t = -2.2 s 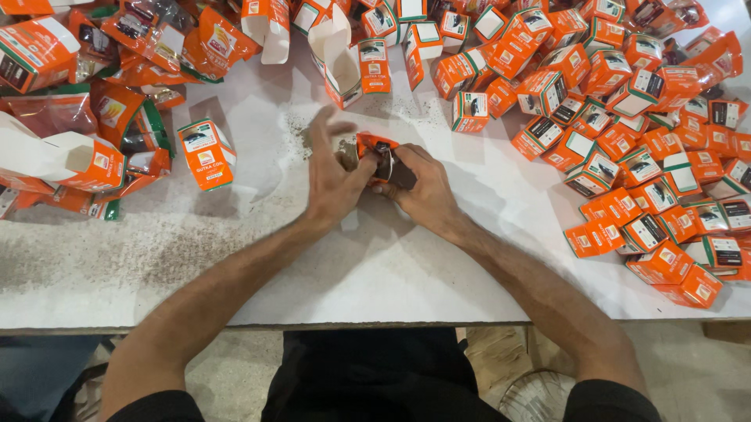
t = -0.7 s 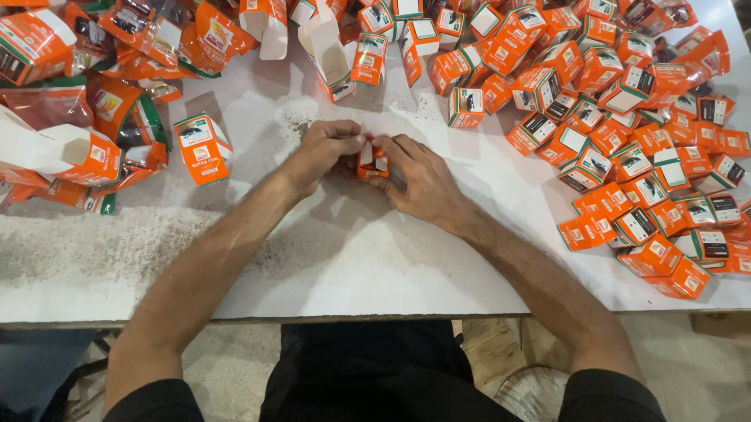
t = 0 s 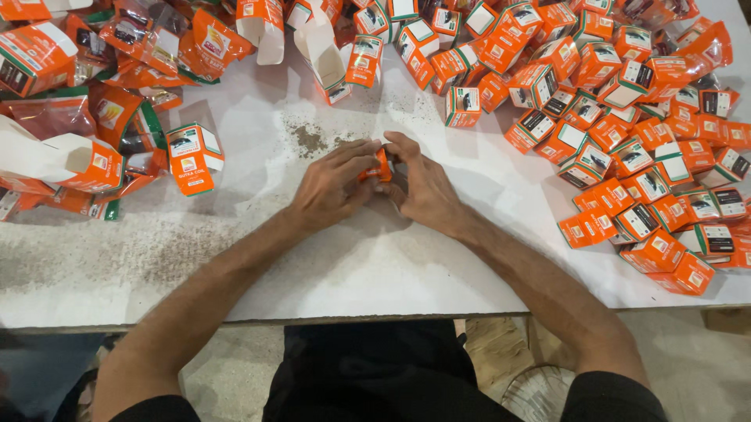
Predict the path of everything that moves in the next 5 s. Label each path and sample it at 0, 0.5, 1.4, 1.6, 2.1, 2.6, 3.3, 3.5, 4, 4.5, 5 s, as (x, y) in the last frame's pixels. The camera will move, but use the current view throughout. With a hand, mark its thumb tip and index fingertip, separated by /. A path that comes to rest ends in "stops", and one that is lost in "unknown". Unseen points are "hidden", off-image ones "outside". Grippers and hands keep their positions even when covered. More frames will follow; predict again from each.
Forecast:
small orange carton: (324, 61) (324, 61) (374, 143) (369, 149) (365, 158) (368, 161) (358, 157) (359, 158) (372, 159) (374, 157) (432, 76)
orange plastic pouch: (212, 45) (212, 45) (212, 45) (212, 37) (305, 118) (377, 153) hidden hidden hidden hidden hidden
left hand: (366, 182)/(374, 159) (362, 193)/(373, 178) (338, 144)/(359, 117) (230, 64)/(202, 21) (302, 134)/(292, 116) (360, 160)/(362, 149) (355, 144)/(355, 144) (335, 142)/(341, 146) (362, 167)/(375, 142) (364, 174)/(369, 160) (345, 138)/(353, 113)
right hand: (378, 189)/(391, 136) (376, 191)/(388, 124) (371, 164)/(385, 117) (371, 170)/(377, 131) (371, 181)/(375, 141) (365, 183)/(376, 141) (369, 182)/(366, 139) (374, 182)/(365, 146) (379, 174)/(387, 139) (370, 173)/(388, 138) (420, 113)/(469, 59)

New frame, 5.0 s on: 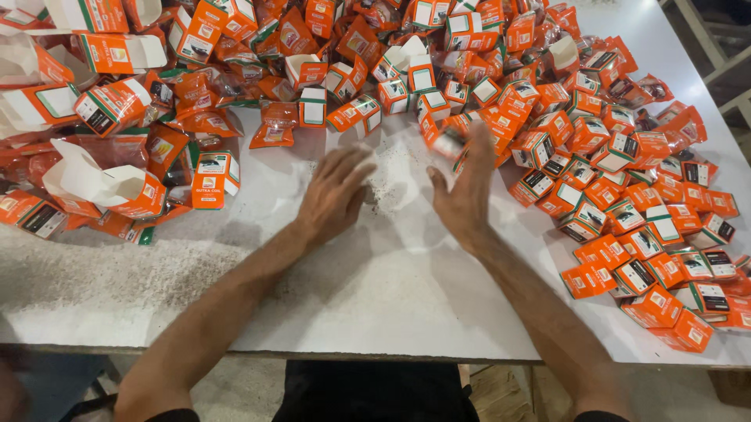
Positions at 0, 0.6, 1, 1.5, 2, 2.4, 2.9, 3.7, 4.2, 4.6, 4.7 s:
small orange carton: (445, 138) (419, 157) stops
small orange carton: (354, 115) (392, 192) (387, 192) (397, 198) (395, 190) (395, 191) (390, 196) (385, 195) (391, 195) (400, 197) (401, 199)
orange plastic pouch: (275, 125) (270, 129) (300, 128) (391, 188) (393, 181) (400, 189) hidden hidden hidden hidden hidden
left hand: (364, 186)/(373, 165) (318, 125)/(307, 101) (307, 139)/(304, 109) (388, 209)/(395, 182) (401, 185)/(400, 170) (394, 191)/(393, 182) (386, 179)/(383, 173) (385, 205)/(396, 182) (383, 207)/(389, 194) (373, 221)/(386, 213) (375, 222)/(387, 213)
right hand: (432, 169)/(478, 127) (389, 207)/(404, 170) (385, 215)/(390, 189) (389, 215)/(391, 186) (390, 213)/(393, 180) (385, 214)/(397, 182) (387, 210)/(398, 174) (389, 205)/(411, 182) (387, 209)/(411, 183) (388, 217)/(402, 170) (390, 218)/(404, 167)

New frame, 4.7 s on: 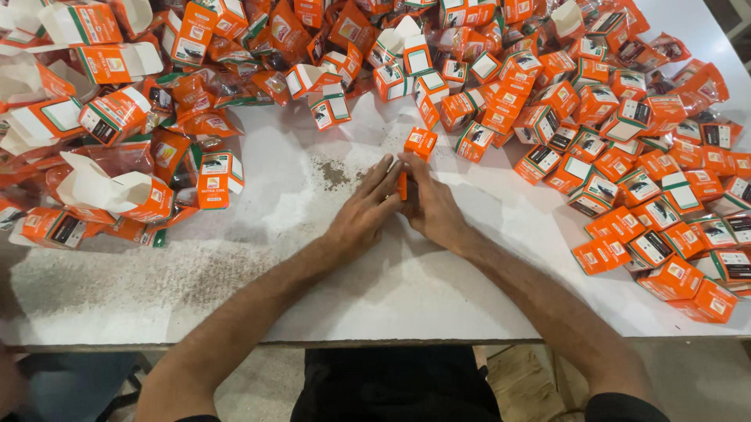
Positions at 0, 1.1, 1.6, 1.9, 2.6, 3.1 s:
small orange carton: (420, 143) (450, 126) hidden hidden hidden hidden
small orange carton: (329, 108) (329, 108) (392, 136) (402, 162) (395, 181) (404, 176)
small orange carton: (307, 80) (307, 80) (299, 115) (308, 133) stops
orange plastic pouch: (271, 87) (271, 87) (271, 87) (300, 101) (366, 133) (396, 167)
left hand: (381, 210)/(392, 200) (360, 167)/(351, 145) (379, 168)/(383, 141) (315, 93)/(314, 71) (368, 155)/(363, 138) (406, 183)/(398, 159)
right hand: (395, 206)/(405, 153) (441, 142)/(466, 112) (402, 176)/(421, 132) (398, 184)/(411, 152) (393, 200)/(401, 175) (392, 197)/(401, 170)

